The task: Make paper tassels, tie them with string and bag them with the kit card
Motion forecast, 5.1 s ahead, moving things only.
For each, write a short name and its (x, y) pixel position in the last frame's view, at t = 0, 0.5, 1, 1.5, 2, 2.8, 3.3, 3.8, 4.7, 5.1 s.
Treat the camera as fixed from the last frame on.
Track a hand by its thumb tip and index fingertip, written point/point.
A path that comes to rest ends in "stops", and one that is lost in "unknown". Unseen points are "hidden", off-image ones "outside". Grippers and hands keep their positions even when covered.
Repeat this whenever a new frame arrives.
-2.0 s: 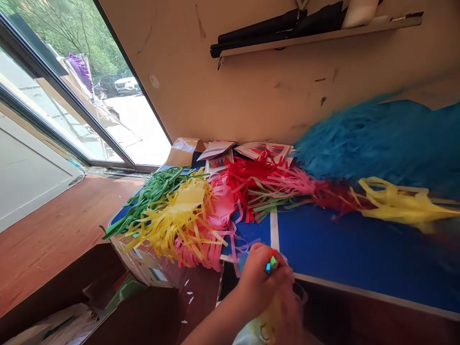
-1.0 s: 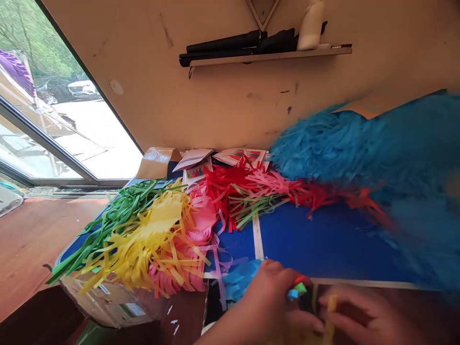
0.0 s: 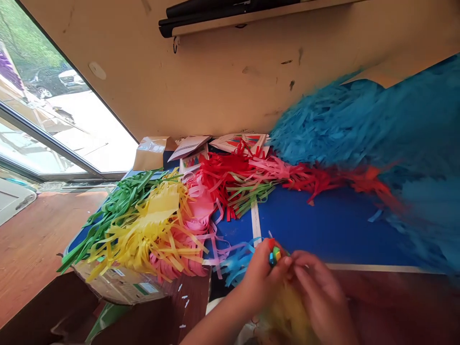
multicolored bunch of paper tassels: (270, 278) (269, 277) (264, 276) (264, 282) (260, 287) (257, 283) (263, 291) (257, 289) stops
yellow paper tassel: (287, 309) (287, 301) (274, 301) (269, 315) hidden hidden hidden hidden hidden hidden
red paper tassel: (313, 179) (313, 179) (330, 182) (298, 313) (283, 320) (268, 304) hidden hidden hidden hidden
pink paper tassel: (272, 169) (272, 169) (272, 169) (272, 169) (272, 169) (275, 236) (278, 314) (246, 344) (249, 324) (262, 340)
light green paper tassel: (250, 193) (250, 193) (250, 193) (250, 193) (250, 193) (250, 193) (250, 193) (250, 193) (255, 190) (262, 192)
left hand: (289, 255)/(285, 263) (284, 262)/(269, 263) (276, 254)/(267, 259) (279, 267)/(273, 266) (277, 270)/(267, 278) (268, 263)/(261, 272) (282, 286)/(272, 290) (275, 292)/(268, 286) (266, 276)/(259, 282) (268, 281)/(260, 286)
right hand: (297, 267)/(296, 267) (320, 211)/(318, 207) (325, 204)/(323, 203) (285, 290)/(288, 295) (272, 273)/(282, 276) unknown

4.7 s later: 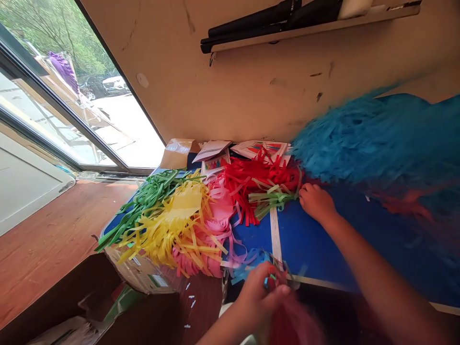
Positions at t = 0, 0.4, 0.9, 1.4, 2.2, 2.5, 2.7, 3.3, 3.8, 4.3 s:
multicolored bunch of paper tassels: (277, 295) (279, 299) (278, 298) (293, 306) (275, 296) (268, 291) (268, 290) (287, 310) (277, 303) (272, 304)
pink paper tassel: (296, 321) (304, 333) (308, 340) hidden hidden hidden hidden hidden hidden hidden
light green paper tassel: (276, 197) (283, 199) (348, 196) (331, 232) (292, 315) (286, 304) (288, 306) (314, 341) (302, 329) (293, 328)
red paper tassel: hidden hidden hidden hidden (285, 176) (285, 176) (294, 190) (298, 200) (282, 188) (296, 200)
left hand: (291, 285)/(280, 291) (291, 291)/(281, 295) (293, 291)/(282, 295) (324, 328)/(320, 318) (283, 309)/(282, 305) (277, 300)/(272, 298) (277, 297)/(269, 295) (289, 303)/(285, 303) (280, 302)/(277, 305) (276, 306)/(275, 305)
right hand: (302, 198)/(299, 198) (314, 209)/(312, 210) (397, 235)/(388, 229) (344, 343)/(346, 340) (306, 208)/(304, 204) (295, 193)/(293, 178) (309, 208)/(298, 202) (357, 229)/(357, 217) (295, 194)/(298, 182) (321, 207)/(315, 207)

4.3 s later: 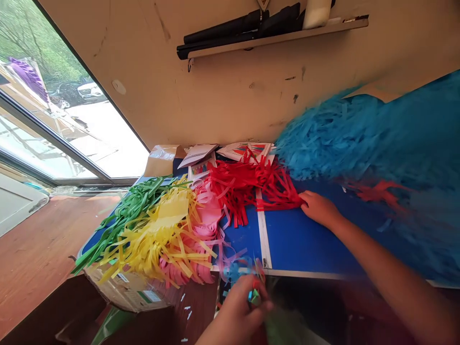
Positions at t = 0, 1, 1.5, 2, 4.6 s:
multicolored bunch of paper tassels: (262, 303) (267, 321) (269, 325) (280, 322) (267, 296)
light green paper tassel: (279, 324) (288, 341) outside outside hidden
red paper tassel: (282, 198) (328, 231) hidden hidden (287, 311)
orange paper tassel: (377, 193) (377, 193) (377, 193) (377, 193) (375, 182)
left hand: (266, 305)/(264, 304) (269, 302)/(266, 304) (278, 312)/(276, 309) (295, 318)/(290, 314) (259, 285)/(258, 290)
right hand: (304, 202)/(299, 203) (365, 263)/(353, 250) unknown

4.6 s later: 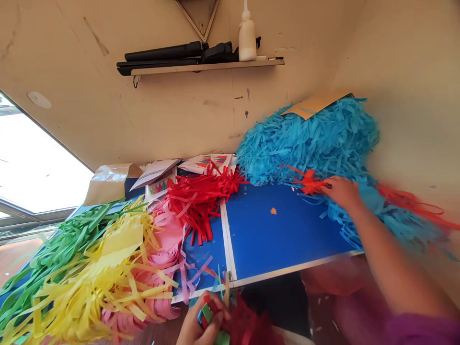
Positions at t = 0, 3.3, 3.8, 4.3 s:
multicolored bunch of paper tassels: (230, 316) hidden (236, 315) (252, 319)
orange paper tassel: (310, 182) (321, 223) hidden hidden
right hand: (320, 185)/(323, 185) (315, 223)/(313, 222) (241, 317)/(241, 298) outside

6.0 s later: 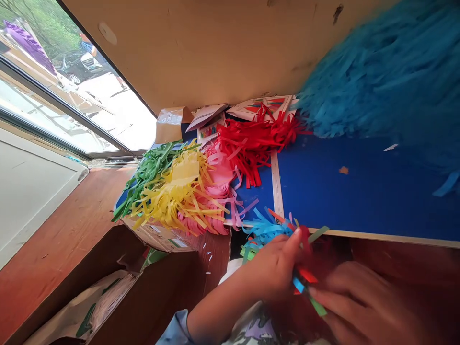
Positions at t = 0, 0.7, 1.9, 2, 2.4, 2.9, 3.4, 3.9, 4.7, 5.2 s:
multicolored bunch of paper tassels: (289, 257) (292, 251) (293, 256) (293, 256) (293, 257) (292, 256) (294, 255) (295, 258) (284, 252) (280, 249)
left hand: (308, 281)/(300, 231) (310, 276)/(299, 227) (322, 291)/(322, 252) (323, 294)/(321, 250) (318, 310)/(313, 246) (320, 314)/(318, 250) (325, 313)/(315, 244) (318, 310)/(309, 237) (317, 288)/(322, 237) (309, 270)/(311, 224)

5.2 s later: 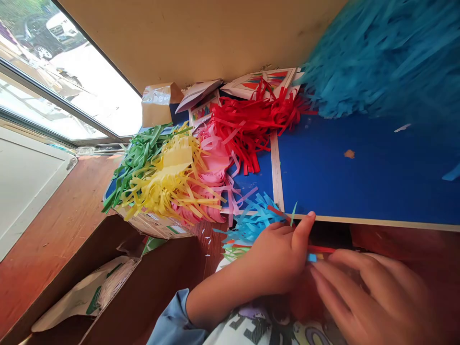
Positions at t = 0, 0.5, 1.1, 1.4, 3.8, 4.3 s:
multicolored bunch of paper tassels: (279, 240) (283, 241) (283, 243) (283, 244) (288, 251) (293, 248)
left hand: (308, 258)/(314, 214) (314, 261)/(319, 215) (319, 268)/(320, 222) (321, 272)/(317, 224) (320, 303)/(326, 225) (321, 296)/(329, 223)
right hand: (321, 271)/(313, 267) (326, 286)/(318, 285) (332, 289)/(325, 284) (327, 282)/(322, 283) unknown

